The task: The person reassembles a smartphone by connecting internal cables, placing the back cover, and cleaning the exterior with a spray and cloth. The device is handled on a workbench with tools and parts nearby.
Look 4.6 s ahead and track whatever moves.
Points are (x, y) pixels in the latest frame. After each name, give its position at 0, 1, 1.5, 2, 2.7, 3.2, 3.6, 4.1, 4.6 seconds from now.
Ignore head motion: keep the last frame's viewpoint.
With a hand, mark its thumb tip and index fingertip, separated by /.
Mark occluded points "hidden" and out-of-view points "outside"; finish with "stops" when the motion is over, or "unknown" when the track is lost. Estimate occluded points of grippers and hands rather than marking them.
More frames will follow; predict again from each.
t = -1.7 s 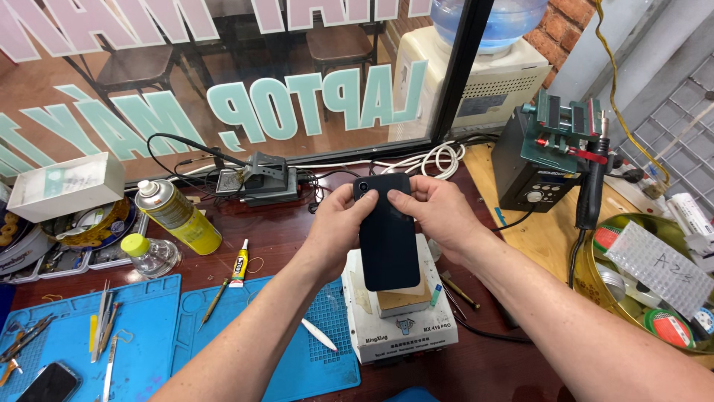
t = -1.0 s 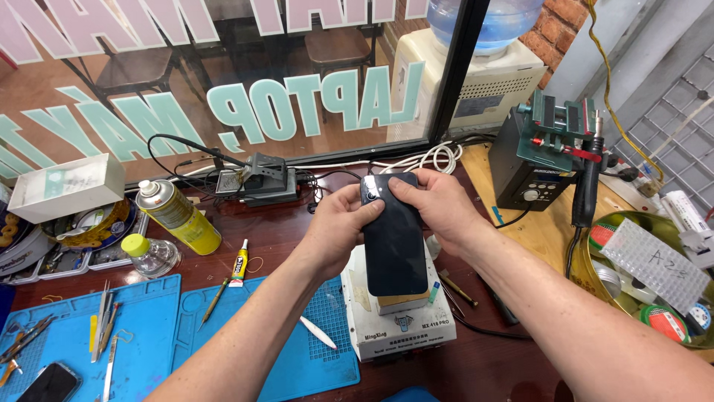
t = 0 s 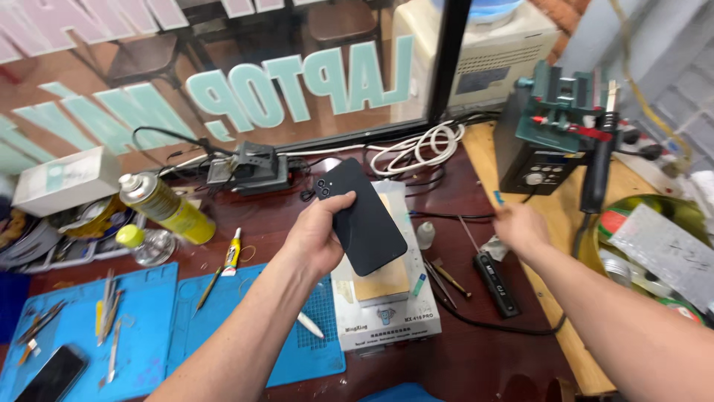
black smartphone with three rear lenses: (360, 217) (197, 246) (79, 258) (50, 255) (31, 249) outside (5, 223) (52, 229) (7, 251)
small white cleaning cloth: (495, 248) (230, 174) (117, 180) (111, 180) outside outside outside (30, 233) (53, 200)
left hand: (353, 195)/(356, 186) (181, 221)/(188, 211) (52, 231)/(67, 223) (23, 231)/(40, 217) outside/(7, 205) outside outside (21, 205)/(47, 200) outside
right hand: (494, 221)/(496, 211) (243, 174)/(242, 158) (147, 177)/(147, 174) (141, 175)/(140, 170) outside outside (2, 200)/(12, 200) (63, 224)/(73, 226) (94, 195)/(102, 192)

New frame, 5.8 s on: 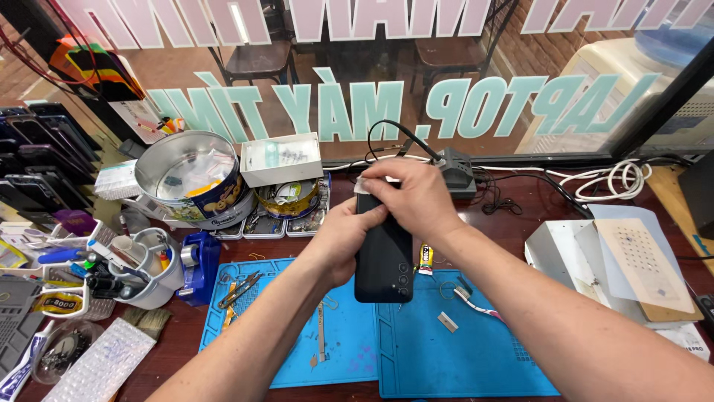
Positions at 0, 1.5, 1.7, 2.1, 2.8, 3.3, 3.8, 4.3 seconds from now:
black smartphone with three rear lenses: (384, 245) (371, 238) (384, 247) (386, 242) (332, 203) (345, 205) (389, 230) (375, 238)
small white cleaning cloth: (364, 185) (358, 243) (371, 211) (385, 174) (375, 213) (393, 195) (408, 174) (389, 189)
left hand: (383, 204)/(389, 203) (356, 198)/(378, 203) (365, 201)/(382, 206) (375, 209)/(377, 204) (317, 177)/(331, 176) (327, 188)/(331, 184) (356, 244)/(375, 226) (369, 225)/(382, 220)
right hand: (372, 179)/(371, 170) (367, 241)/(368, 235) (379, 213)/(382, 208) (385, 177)/(391, 175) (379, 213)/(377, 215) (401, 194)/(398, 195) (415, 176)/(413, 173) (395, 193)/(396, 187)

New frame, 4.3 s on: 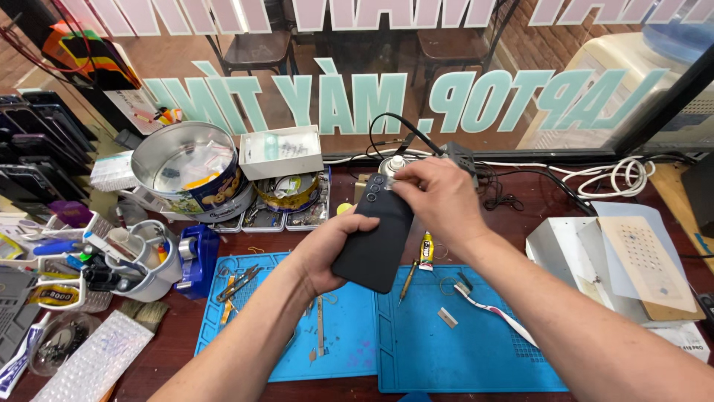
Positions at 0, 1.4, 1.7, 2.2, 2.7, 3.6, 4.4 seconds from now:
black smartphone with three rear lenses: (377, 232) (374, 242) (360, 231) (359, 217) (356, 219) (367, 226) (367, 224)
small white cleaning cloth: (392, 182) (413, 151) (395, 157) (393, 155) (394, 155) (368, 198) (363, 198)
left hand: (371, 219)/(384, 214) (368, 219)/(387, 227) (352, 214)/(368, 219) (351, 201)/(365, 205) (348, 204)/(366, 208) (352, 192)/(378, 206) (340, 178)/(382, 199)
right hand: (398, 187)/(399, 181) (421, 152)/(418, 148) (400, 157)/(397, 151) (399, 158)/(394, 154) (400, 157)/(395, 155) (375, 196)/(371, 188) (365, 203)/(363, 198)

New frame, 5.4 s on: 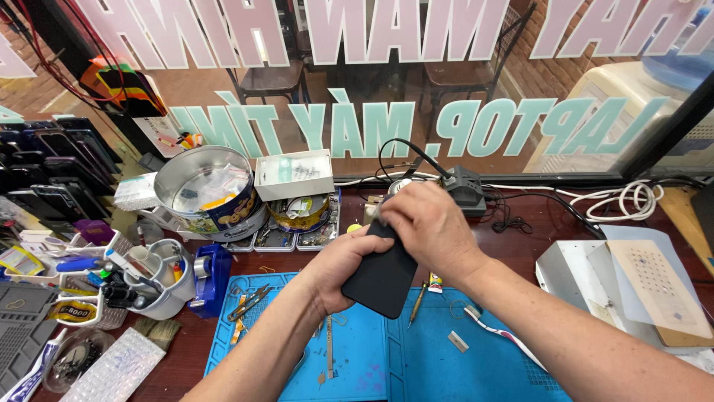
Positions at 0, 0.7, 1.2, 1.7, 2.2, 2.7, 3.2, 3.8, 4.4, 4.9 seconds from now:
black smartphone with three rear lenses: (386, 264) (384, 272) (383, 266) (368, 223) (369, 228) (370, 236) (358, 227) (390, 284) (390, 262) (355, 224)
small white cleaning cloth: (380, 212) (375, 208) (379, 199) (397, 219) (393, 215) (392, 232) (397, 216) (380, 223) (388, 196) (395, 237)
left hand: (390, 239)/(402, 233) (391, 245)/(399, 242) (391, 245)/(397, 242) (366, 205)/(370, 198) (363, 212)/(366, 205) (362, 221)/(362, 211) (348, 213)/(348, 205) (401, 266)/(408, 263) (392, 241)/(399, 237) (350, 205)/(354, 198)
right hand: (390, 216)/(392, 212) (385, 206)/(381, 199) (387, 196)/(382, 195) (403, 222)/(397, 226) (394, 219)/(392, 220) (392, 236)/(390, 243) (402, 220)/(396, 222) (389, 223)/(383, 220) (395, 195)/(393, 189) (397, 238)/(382, 242)

